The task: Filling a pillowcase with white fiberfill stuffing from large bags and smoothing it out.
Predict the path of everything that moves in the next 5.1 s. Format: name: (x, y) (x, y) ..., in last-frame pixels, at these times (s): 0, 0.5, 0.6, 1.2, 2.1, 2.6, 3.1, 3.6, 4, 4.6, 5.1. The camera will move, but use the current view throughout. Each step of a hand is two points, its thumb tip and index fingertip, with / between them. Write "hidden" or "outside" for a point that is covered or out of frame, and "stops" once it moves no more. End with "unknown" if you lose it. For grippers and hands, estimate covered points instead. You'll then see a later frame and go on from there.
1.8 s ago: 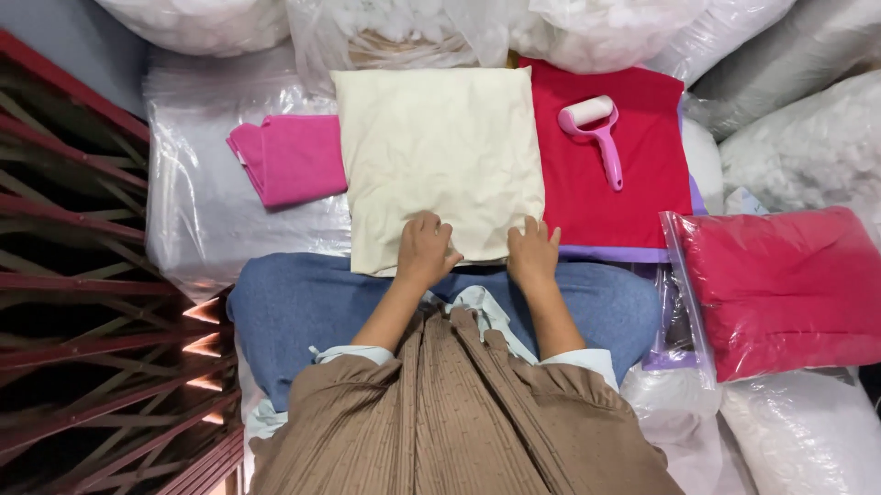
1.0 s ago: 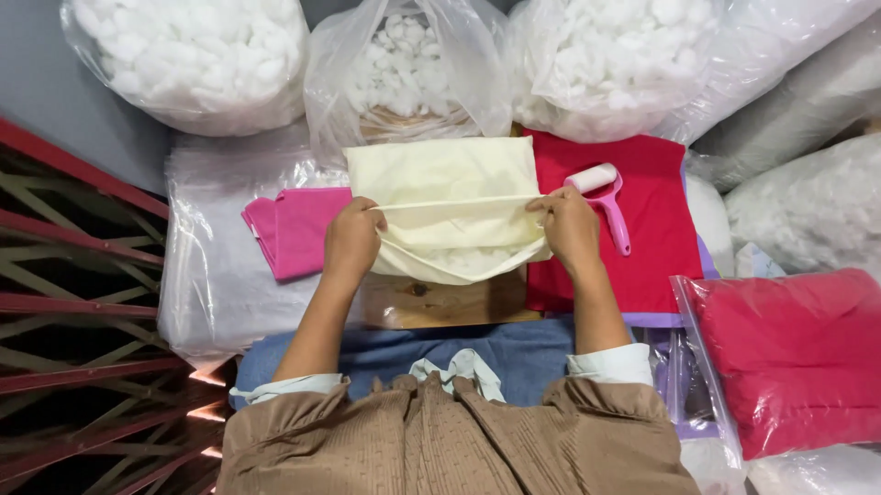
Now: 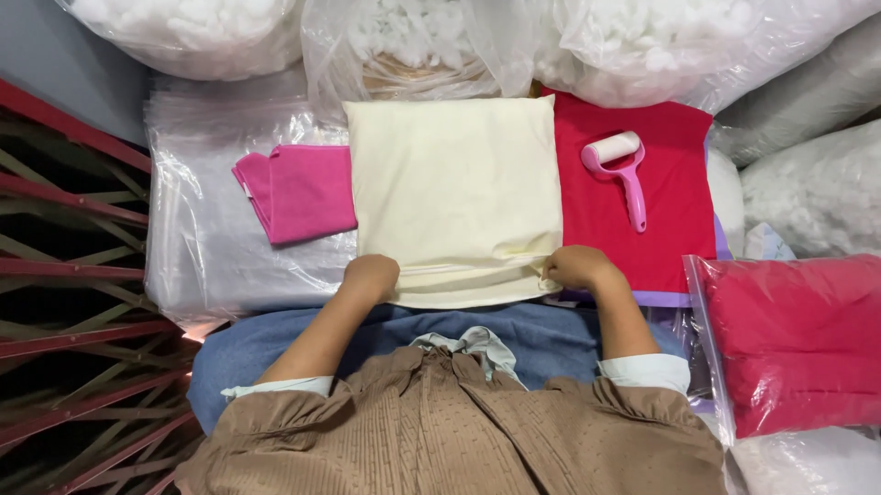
cream pillowcase: (456, 199) (471, 154) (469, 155) (457, 175) (449, 188) (448, 184) (451, 166) stops
tuft of white fiberfill: hidden hidden hidden hidden hidden hidden hidden hidden (461, 41) (459, 228) (451, 216)
left hand: (385, 284)/(383, 281) (382, 207)/(351, 205) (388, 244)/(369, 235) (387, 221)/(386, 224) (378, 240)/(392, 204) (409, 216)/(410, 201) (413, 47)/(408, 18) outside (444, 53)/(440, 46) (437, 238)/(444, 207) (431, 224)/(431, 221)
right hand: (555, 270)/(548, 271) (605, 186)/(594, 194) (580, 213)/(571, 213) (553, 220)/(543, 213) (549, 198)/(548, 197) (511, 190)/(502, 180) (446, 41)/(437, 10) outside (479, 40)/(477, 30) (475, 233)/(464, 197) (473, 214)/(467, 201)

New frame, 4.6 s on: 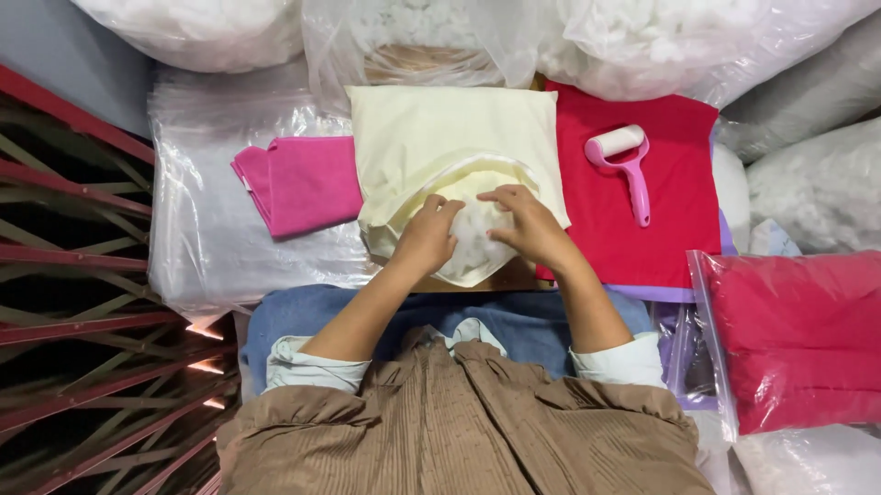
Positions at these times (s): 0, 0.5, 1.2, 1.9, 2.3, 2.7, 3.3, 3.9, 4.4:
cream pillowcase: (457, 168) (457, 168) (457, 168) (462, 173) (467, 151) (474, 144) (468, 182) (473, 149) (466, 155)
tuft of white fiberfill: (475, 228) (469, 216) (467, 246) hidden hidden hidden hidden hidden hidden
left hand: (451, 237)/(459, 205) (446, 224)/(447, 220) (431, 240)/(434, 240) (413, 216)/(401, 203) (365, 192)/(363, 179) (364, 175)/(351, 161) (384, 286)/(384, 268) (368, 165)/(371, 155) (372, 189)/(382, 186)
right hand: (492, 234)/(482, 196) (493, 216)/(486, 202) (492, 242)/(489, 236) (555, 208)/(564, 200) (608, 196)/(607, 186) (617, 200)/(627, 175) (577, 276)/(569, 267) (602, 183)/(603, 172) (594, 174)/(597, 166)

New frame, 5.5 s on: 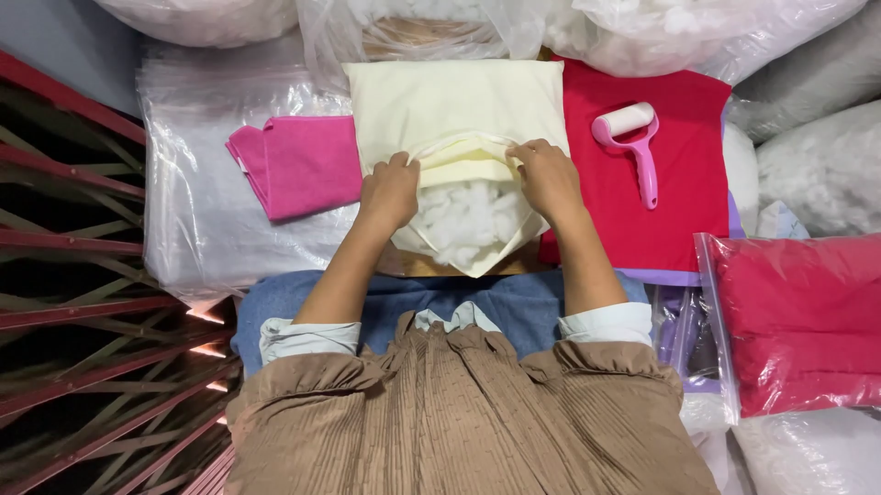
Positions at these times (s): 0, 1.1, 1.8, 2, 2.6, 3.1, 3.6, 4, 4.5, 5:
tuft of white fiberfill: hidden hidden (477, 172) (469, 218) hidden hidden hidden hidden hidden hidden
left hand: (403, 191)/(413, 165) outside (455, 191)/(475, 164) (427, 229)/(438, 213) (432, 218)/(437, 194) (441, 242)/(448, 221) (437, 233)/(430, 226) (454, 226)/(450, 216) (390, 207)/(391, 203) (370, 194)/(373, 193)
right hand: (524, 172)/(511, 159) outside (500, 175)/(496, 163) (511, 221)/(505, 207) (517, 203)/(514, 190) (467, 248)/(466, 240) (492, 252)/(488, 237) (491, 230)/(487, 219) (559, 206)/(554, 187) (595, 203)/(596, 198)

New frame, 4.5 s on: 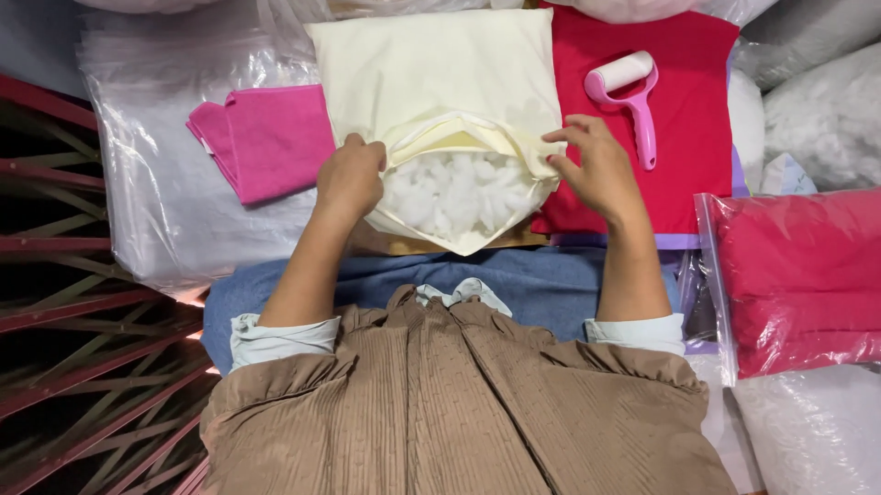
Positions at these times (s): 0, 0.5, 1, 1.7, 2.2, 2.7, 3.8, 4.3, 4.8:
left hand: (374, 174)/(374, 169) (350, 161)/(353, 160) (453, 166)/(458, 155) (495, 175)/(498, 173) (490, 182)/(491, 172) (490, 185)/(491, 175) (492, 184)/(496, 179) (488, 175)/(485, 178) (438, 137)/(434, 150)
right hand: (552, 166)/(547, 145) (591, 161)/(593, 155) (564, 141)/(565, 120) (517, 182)/(517, 158) (512, 176)/(515, 176) (507, 173)/(517, 185) (513, 171)/(514, 166) (513, 171)/(518, 170) (586, 144)/(592, 142)

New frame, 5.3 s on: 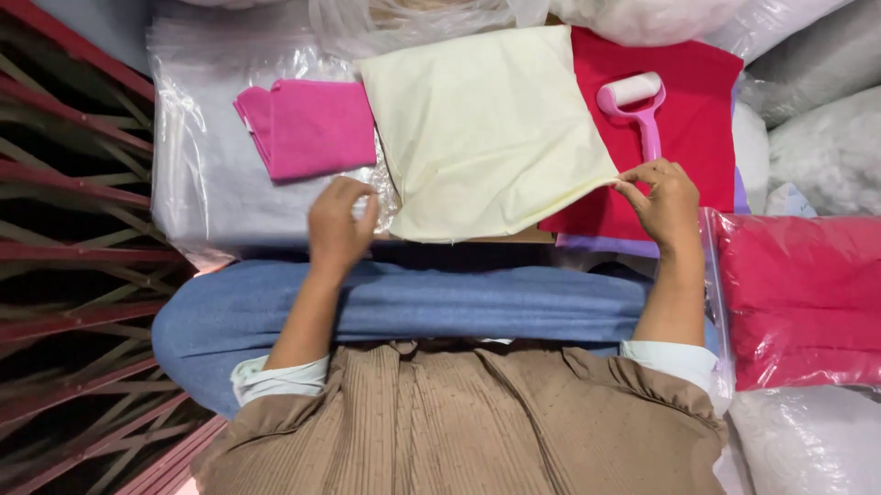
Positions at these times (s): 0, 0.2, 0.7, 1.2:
cream pillowcase: (482, 135) (466, 125) (462, 121) (468, 197)
left hand: (375, 197)/(377, 196) (424, 234)/(424, 221) (433, 197)/(433, 193) (441, 257)/(430, 247)
right hand: (616, 183)/(621, 178) (586, 175)/(588, 161) (482, 203)/(482, 194) (468, 251)/(464, 243)

